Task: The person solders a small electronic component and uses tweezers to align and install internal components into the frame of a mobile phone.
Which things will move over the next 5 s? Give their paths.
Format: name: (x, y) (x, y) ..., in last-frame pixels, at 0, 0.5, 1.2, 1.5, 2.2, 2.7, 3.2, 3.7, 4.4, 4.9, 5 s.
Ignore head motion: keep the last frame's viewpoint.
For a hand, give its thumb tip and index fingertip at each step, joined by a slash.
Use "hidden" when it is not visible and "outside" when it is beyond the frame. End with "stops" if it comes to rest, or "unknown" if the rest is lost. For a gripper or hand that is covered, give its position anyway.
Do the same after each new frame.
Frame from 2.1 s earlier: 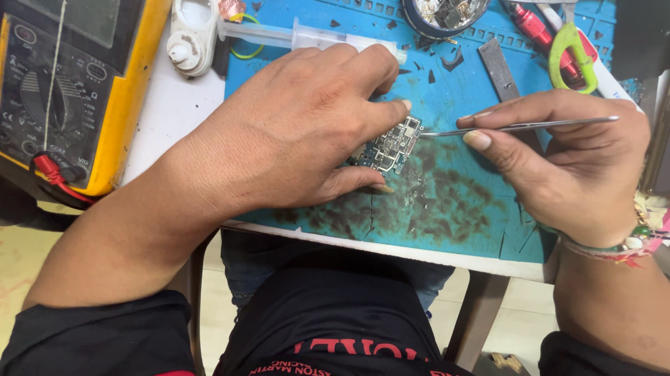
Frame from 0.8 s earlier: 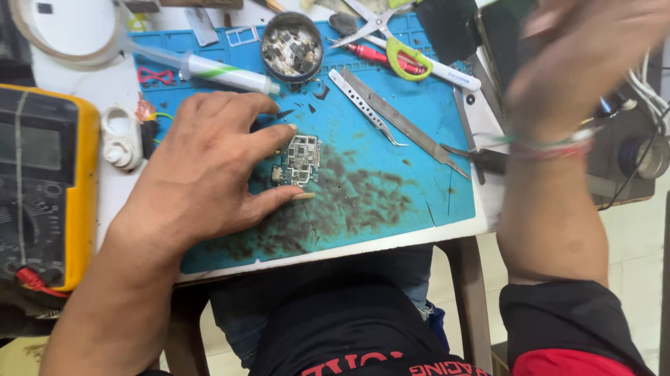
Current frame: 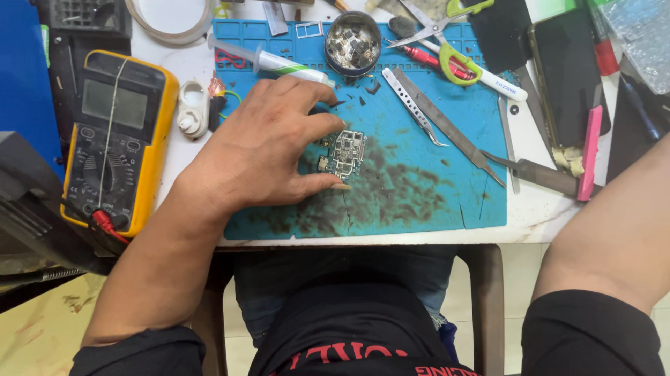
green soldering iron: hidden hidden (460, 158) (459, 168) (457, 151) (440, 164) (436, 162) (434, 162) (433, 163) (434, 163) (431, 169)
phone circuit board: (343, 154) (339, 158) (331, 144) (328, 145) (322, 146) stops
left hand: (335, 184)/(340, 127) (337, 181)/(332, 126) (321, 174)/(319, 122) (315, 176)/(318, 124) (307, 177)/(313, 127) stops
right hand: (567, 17)/(587, 12) (538, 51)/(543, 45) (424, 146)/(433, 136) (421, 158)/(431, 152) (424, 146)/(431, 129) (401, 156)/(412, 148) (398, 155)/(409, 147) (397, 151)/(408, 144) (396, 155)/(407, 146) (397, 156)/(409, 147) (395, 160)/(406, 151)

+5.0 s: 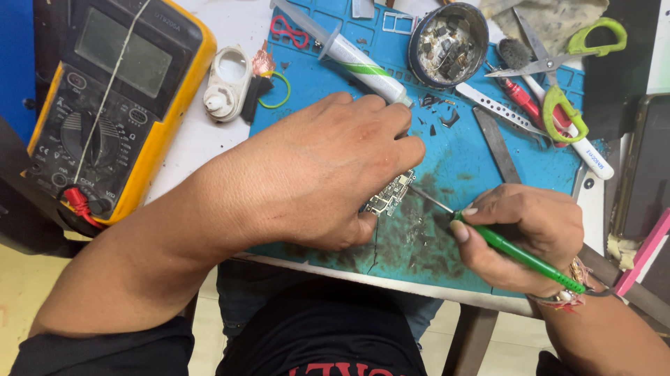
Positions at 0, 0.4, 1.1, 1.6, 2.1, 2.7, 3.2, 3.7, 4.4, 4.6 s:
right hand: (460, 218)/(479, 214) (463, 215)/(481, 212) (456, 229)/(473, 225) (456, 230)/(471, 227) (455, 231)/(470, 226) (453, 231)/(468, 226) stops

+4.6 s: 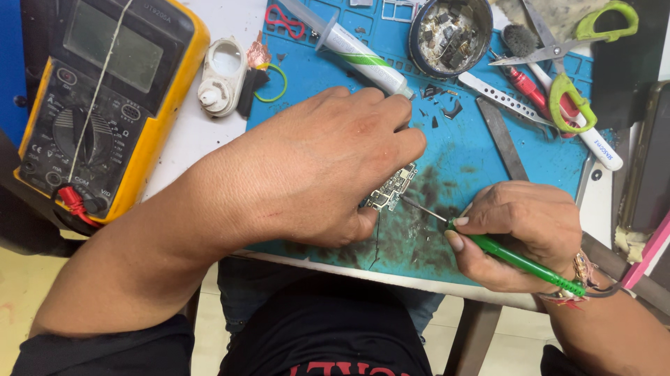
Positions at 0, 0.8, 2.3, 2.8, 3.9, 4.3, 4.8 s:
green soldering iron: (501, 253) (503, 253) (503, 251) (512, 241) (511, 236) (508, 240) (505, 238)
right hand: (453, 228)/(468, 221) (453, 228)/(469, 223) (456, 223)/(472, 219) (466, 214)/(485, 212) (469, 206)/(488, 204) (462, 210)/(483, 208) (462, 209)/(482, 207)

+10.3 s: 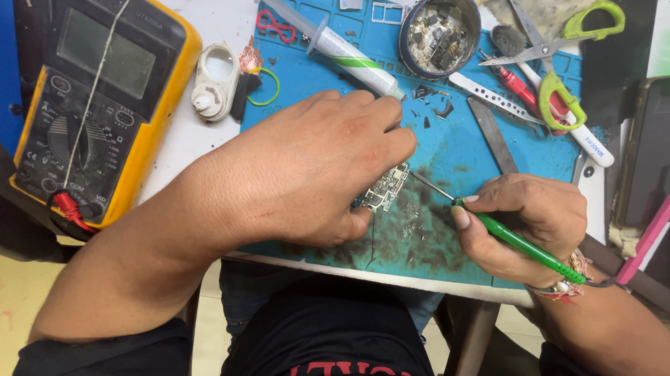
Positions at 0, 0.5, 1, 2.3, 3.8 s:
green soldering iron: (505, 234) (504, 236) (518, 229) (523, 277) (480, 270)
phone circuit board: (383, 187) (383, 188) (402, 178) (397, 185) (397, 195)
left hand: (359, 215)/(384, 160) (363, 217)/(386, 160) (379, 212)/(393, 153) (383, 218)/(408, 154) (376, 221)/(394, 175)
right hand: (462, 205)/(484, 204) (463, 205)/(483, 204) (473, 208)/(492, 203) (494, 249)/(507, 251) (451, 234)/(468, 229)

